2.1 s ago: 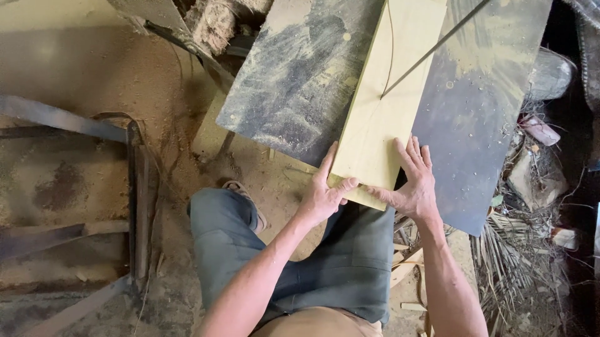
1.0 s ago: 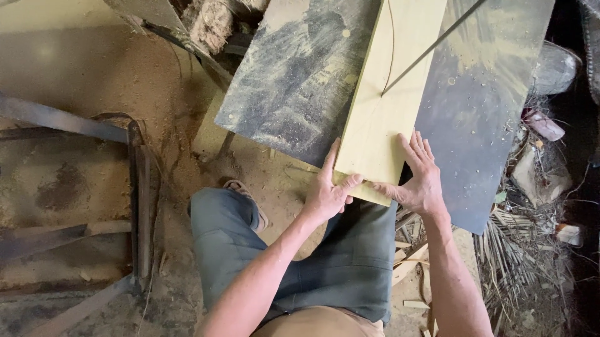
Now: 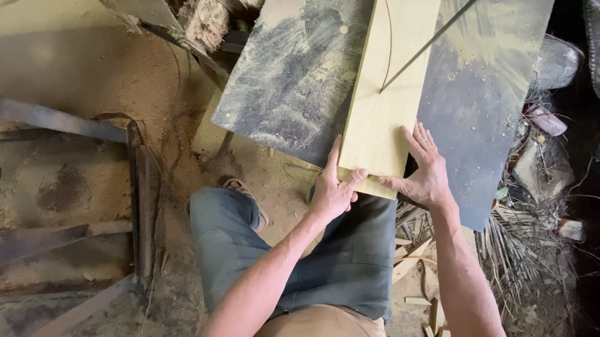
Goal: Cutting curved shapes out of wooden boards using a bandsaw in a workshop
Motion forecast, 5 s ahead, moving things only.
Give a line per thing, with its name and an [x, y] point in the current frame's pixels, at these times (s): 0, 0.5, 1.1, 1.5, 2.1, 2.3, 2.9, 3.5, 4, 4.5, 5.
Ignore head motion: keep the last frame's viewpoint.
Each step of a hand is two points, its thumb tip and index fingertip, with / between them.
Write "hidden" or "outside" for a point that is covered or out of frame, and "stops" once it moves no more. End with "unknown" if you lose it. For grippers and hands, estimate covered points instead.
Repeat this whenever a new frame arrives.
left hand: [367, 169]/[338, 139] [369, 165]/[339, 137] [355, 191]/[338, 152] [359, 188]/[343, 143] [360, 184]/[355, 143] [359, 183]/[356, 143] [362, 179]/[358, 139] [364, 176]/[361, 137] [367, 175]/[363, 134] [370, 173]/[364, 132] [373, 171]/[366, 130]
right hand: [376, 185]/[405, 130] [379, 181]/[406, 125] [382, 178]/[406, 122] [383, 176]/[407, 120] [383, 173]/[405, 122] [383, 170]/[405, 122] [388, 167]/[408, 123] [388, 162]/[407, 123] [390, 158]/[409, 121] [392, 155]/[410, 119] [396, 152]/[413, 116]

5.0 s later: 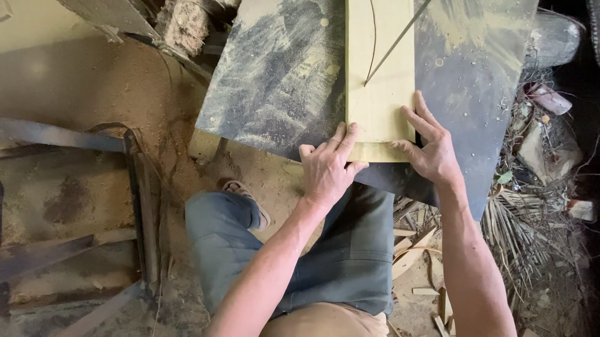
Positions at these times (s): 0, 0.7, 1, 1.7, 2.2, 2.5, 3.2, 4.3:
pale yellow wooden board: [381, 75] [382, 73] [382, 71] [380, 46] [379, 43] [380, 42] stops
left hand: [366, 166]/[356, 125] [369, 162]/[358, 122] [371, 161]/[360, 127] [354, 36]/[342, 22] [350, 39]/[350, 21] [352, 37]/[352, 20] [353, 34]/[352, 15] [354, 30]/[354, 11]
right hand: [388, 146]/[404, 108] [391, 141]/[406, 102] [393, 139]/[407, 100] [395, 137]/[406, 101] [348, 163]/[397, 107] [349, 162]/[393, 106] [352, 158]/[395, 101] [351, 154]/[396, 99]

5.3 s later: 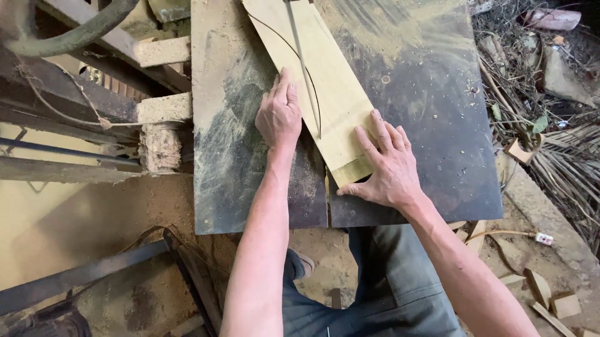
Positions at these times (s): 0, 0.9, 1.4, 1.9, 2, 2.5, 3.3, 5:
pale yellow wooden board: [319, 86] [321, 82] [325, 80] [330, 78] [331, 77] [339, 75] [349, 58] [433, 190]
curved wooden offcut: hidden hidden hidden [299, 75] [300, 72] [299, 63] [300, 59] hidden
left hand: [291, 85]/[285, 69] [287, 81]/[283, 67] [290, 78]/[286, 69] [290, 76]/[284, 62] [291, 77]/[285, 63] [295, 73]/[292, 57] [295, 67]/[293, 52] [440, 269]/[415, 255]
right hand: [336, 198]/[355, 129] [335, 193]/[354, 124] [333, 189]/[354, 121] [332, 187]/[355, 127] [332, 187]/[355, 131] [329, 185]/[354, 131] [325, 163]/[354, 111] [406, 245]/[444, 210]

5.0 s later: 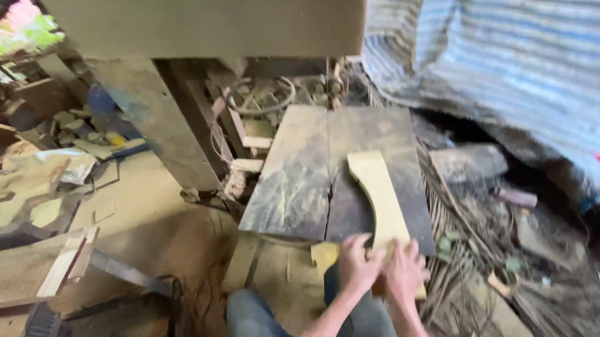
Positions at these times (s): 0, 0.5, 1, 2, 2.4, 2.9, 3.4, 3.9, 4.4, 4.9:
pale yellow wooden board: [386, 217] [369, 247] [224, 235] outside outside outside outside hidden hidden hidden
light tan wooden board with pencil curve: [39, 267] [39, 267] [39, 267] [39, 267] [39, 267] [29, 302] [222, 285] [301, 305] [342, 280] [348, 265]
left hand: [384, 255]/[371, 248] [333, 303]/[331, 309] outside outside outside outside/[145, 333] [210, 310]/[222, 288] outside/[255, 305] [305, 336]/[296, 318] [320, 321]/[311, 309]

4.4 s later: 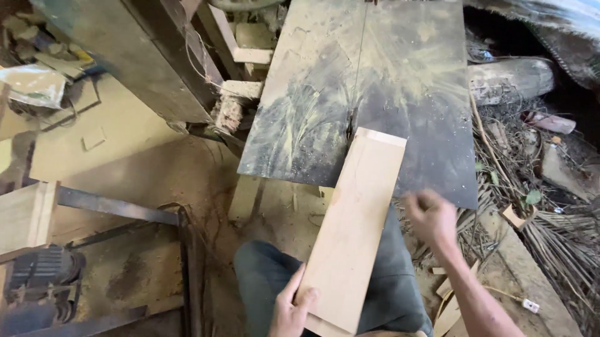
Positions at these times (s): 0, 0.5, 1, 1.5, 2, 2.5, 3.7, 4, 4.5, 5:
light tan wooden board with pencil curve: [356, 234] [364, 219] [367, 209] [365, 205] [364, 200] [363, 198] [360, 199] stops
left hand: [314, 289]/[303, 267] [330, 278]/[320, 260] [332, 269]/[323, 253] [331, 270]/[321, 252] [331, 269]/[321, 249] [328, 267]/[319, 248] [322, 266]/[316, 247] [319, 264]/[314, 247] [319, 261]/[313, 243] [315, 263]/[309, 245]
right hand: [406, 199]/[404, 206] [397, 144]/[399, 129] [398, 136]/[400, 127] [395, 136]/[395, 126] [393, 135]/[394, 124] [391, 135]/[393, 124] [388, 137]/[393, 127] stops

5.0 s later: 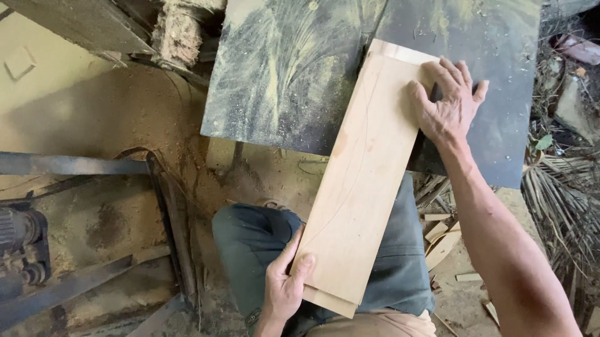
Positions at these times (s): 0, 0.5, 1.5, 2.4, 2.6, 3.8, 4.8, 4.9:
light tan wooden board with pencil curve: [366, 176] [363, 172] [361, 167] [352, 165] [350, 162] [344, 155] stops
left hand: [308, 257]/[300, 228] [304, 251]/[297, 223] [299, 244]/[292, 217] [283, 232]/[280, 209] [279, 226]/[277, 205] [268, 215]/[268, 194] [268, 209]/[268, 188] [268, 208]/[268, 188]
right hand: [413, 85]/[423, 65] [413, 82]/[422, 63] [411, 79]/[422, 62] [411, 82]/[419, 70] [409, 80]/[417, 69] [407, 78]/[415, 65] stops

